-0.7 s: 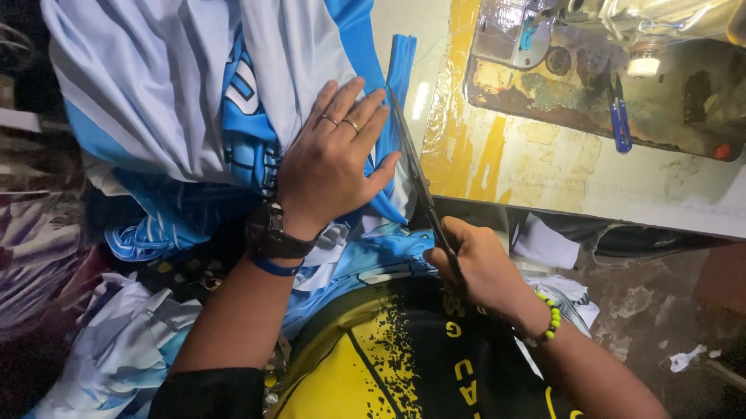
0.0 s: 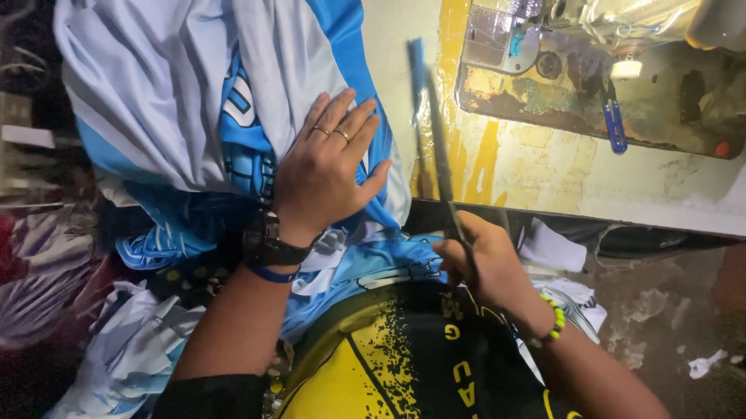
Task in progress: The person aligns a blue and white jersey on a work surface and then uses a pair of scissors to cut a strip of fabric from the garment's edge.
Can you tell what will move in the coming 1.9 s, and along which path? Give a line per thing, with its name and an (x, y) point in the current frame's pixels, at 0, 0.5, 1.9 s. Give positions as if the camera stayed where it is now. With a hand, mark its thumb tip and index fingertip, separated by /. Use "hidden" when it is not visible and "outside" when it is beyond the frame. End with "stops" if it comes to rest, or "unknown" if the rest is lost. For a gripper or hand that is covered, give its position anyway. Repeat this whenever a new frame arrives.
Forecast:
blue and white jersey: (227, 102) (224, 101) (240, 111)
large black-handled scissors: (449, 192) (464, 215) (431, 199)
left hand: (387, 156)/(378, 117) (387, 106)/(380, 88) (413, 78)/(413, 68)
right hand: (435, 244)/(444, 251) (458, 271)/(472, 274) (436, 252)/(457, 255)

